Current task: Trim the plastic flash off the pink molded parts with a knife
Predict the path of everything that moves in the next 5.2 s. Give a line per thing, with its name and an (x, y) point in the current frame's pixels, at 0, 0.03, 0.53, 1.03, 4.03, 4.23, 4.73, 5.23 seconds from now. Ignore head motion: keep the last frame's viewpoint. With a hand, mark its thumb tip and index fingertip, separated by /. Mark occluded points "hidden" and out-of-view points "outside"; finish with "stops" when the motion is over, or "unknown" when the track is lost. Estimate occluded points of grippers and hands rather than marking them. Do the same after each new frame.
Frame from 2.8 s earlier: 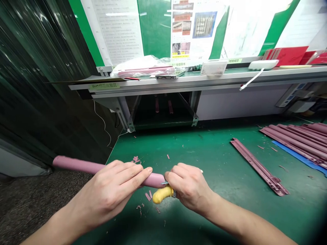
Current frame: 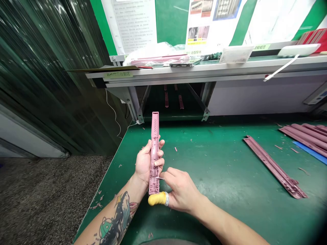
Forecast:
long pink molded part: (155, 153) (155, 153) (150, 153) (163, 154) (262, 164) stops
pink-handled trimming knife: (171, 182) (171, 184) (172, 211) (175, 185) (216, 106) (217, 172) (206, 201) (199, 204)
smartphone: (180, 65) (180, 65) (180, 65) (180, 65) (189, 76) (178, 153) (174, 180) (171, 171)
left hand: (153, 141)/(159, 138) (153, 141)/(159, 138) (152, 141)/(156, 137) (170, 146)/(166, 138) (165, 138)/(178, 141) (156, 134)/(190, 137) (149, 167)/(188, 160) (150, 157)/(187, 157)
right hand: (152, 200)/(163, 187) (153, 198)/(164, 189) (172, 190)/(159, 195) (171, 189)/(165, 179) (206, 81)/(198, 100) (201, 166)/(198, 170) (193, 215)/(184, 202) (184, 200)/(173, 195)

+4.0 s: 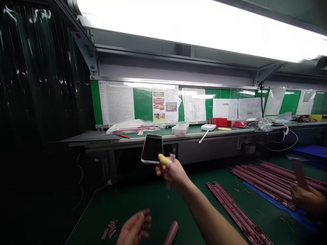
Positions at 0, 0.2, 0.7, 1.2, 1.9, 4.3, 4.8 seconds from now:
long pink molded part: (170, 235) (170, 235) (170, 235) (170, 235) (170, 235) (170, 235) outside
pink-handled trimming knife: (170, 170) (180, 237) outside outside outside (173, 174) (171, 153)
smartphone: (152, 149) (147, 222) outside outside (144, 240) (152, 147) (159, 136)
left hand: (136, 205)/(150, 204) (126, 202)/(157, 200) outside/(157, 230) (117, 236)/(156, 225) (146, 242)/(146, 223) unknown
right hand: (161, 154)/(159, 165) (165, 233)/(167, 241) outside outside outside (161, 166)/(162, 167) (164, 145)/(162, 148)

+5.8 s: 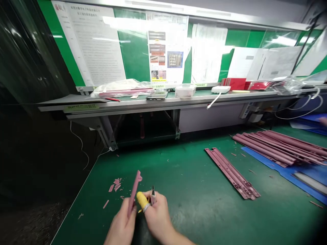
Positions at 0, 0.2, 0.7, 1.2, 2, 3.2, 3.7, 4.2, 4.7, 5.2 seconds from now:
long pink molded part: (132, 201) (118, 205) (131, 214) (134, 219) (131, 208) (125, 215) (127, 221) (131, 228) (122, 197) (139, 220)
pink-handled trimming knife: (153, 200) (154, 201) (168, 191) (171, 197) (178, 203) (175, 191) (172, 191) (161, 180) outside (162, 172)
left hand: (139, 204)/(137, 205) (127, 194)/(128, 198) (139, 203)/(142, 205) (143, 212)/(145, 202) (134, 206)/(141, 194) (122, 230)/(139, 201) (135, 199)/(138, 186) (139, 197)/(144, 188) (127, 156)/(133, 153) (146, 190)/(147, 179)
right hand: (139, 196)/(137, 204) (144, 207)/(145, 196) (161, 192)/(157, 183) (160, 203)/(156, 195) (169, 189)/(164, 194) (158, 197)/(163, 201) (167, 183)/(158, 181) (148, 184)/(156, 184) outside (146, 182)/(154, 174)

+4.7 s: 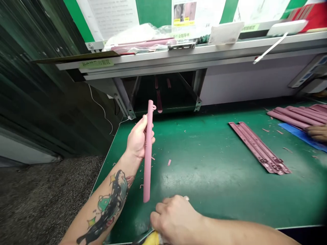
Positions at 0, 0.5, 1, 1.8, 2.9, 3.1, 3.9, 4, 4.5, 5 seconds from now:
long pink molded part: (148, 151) (160, 172) (151, 159) (158, 179) (118, 156) (89, 150) (82, 149) (89, 134) (139, 166) (130, 142)
pink-handled trimming knife: (169, 211) (183, 138) (169, 208) (186, 160) (180, 172) (178, 175) (178, 174) (179, 176) (191, 166) (187, 164)
left hand: (148, 117)/(154, 116) (168, 151)/(168, 143) (157, 125)/(157, 118) (162, 156)/(161, 145) (141, 183)/(150, 147) (112, 180)/(128, 140) (112, 180)/(124, 139) (103, 152)/(116, 124) (155, 176)/(166, 162) (149, 166)/(169, 163)
right hand: (155, 230)/(163, 221) (168, 144)/(175, 139) (156, 221)/(163, 215) (168, 163)/(178, 165) (175, 178)/(166, 172) (174, 176)/(165, 169) (175, 174)/(165, 169) (167, 179)/(162, 170) (183, 173)/(177, 172) (166, 170)/(177, 171)

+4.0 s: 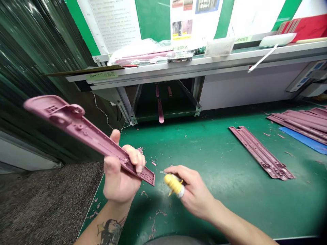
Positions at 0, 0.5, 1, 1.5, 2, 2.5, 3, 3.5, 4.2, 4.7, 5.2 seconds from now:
long pink molded part: (97, 141) (141, 171) (132, 147) (124, 166) (117, 183) (145, 177) (130, 178) (120, 158) (136, 144) (220, 158) (254, 157)
long pink molded part: (160, 111) (160, 111) (160, 111) (160, 111) (160, 111) (160, 111) (160, 111) (160, 111) (160, 111) (162, 122) hidden
pink-handled trimming knife: (180, 180) (190, 169) (187, 168) (189, 170) (188, 167) (188, 164) (186, 166) (190, 170) (194, 175) (231, 166) (203, 143)
left hand: (109, 157)/(120, 131) (156, 180)/(166, 166) (150, 170)/(169, 166) (150, 179)/(164, 165) (154, 183)/(166, 165) (159, 177)/(165, 160) (152, 174)/(163, 158) (148, 172)/(162, 161) (148, 172)/(171, 168) (165, 123)/(162, 121) unknown
right hand: (168, 183)/(163, 174) (183, 176)/(177, 175) (167, 174)/(178, 175) (172, 173)/(178, 180) (173, 169)/(176, 174) (171, 164)/(173, 167) (169, 170)/(175, 172) (173, 179)/(174, 169) (179, 188)/(177, 180) (222, 166)/(218, 159) (189, 141)/(188, 139)

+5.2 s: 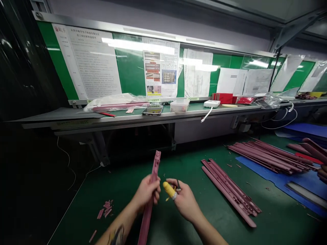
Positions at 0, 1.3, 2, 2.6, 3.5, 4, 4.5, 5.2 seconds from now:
pink-handled trimming knife: (179, 191) outside outside hidden outside outside outside hidden
right hand: (165, 191)/(165, 186) outside outside unknown

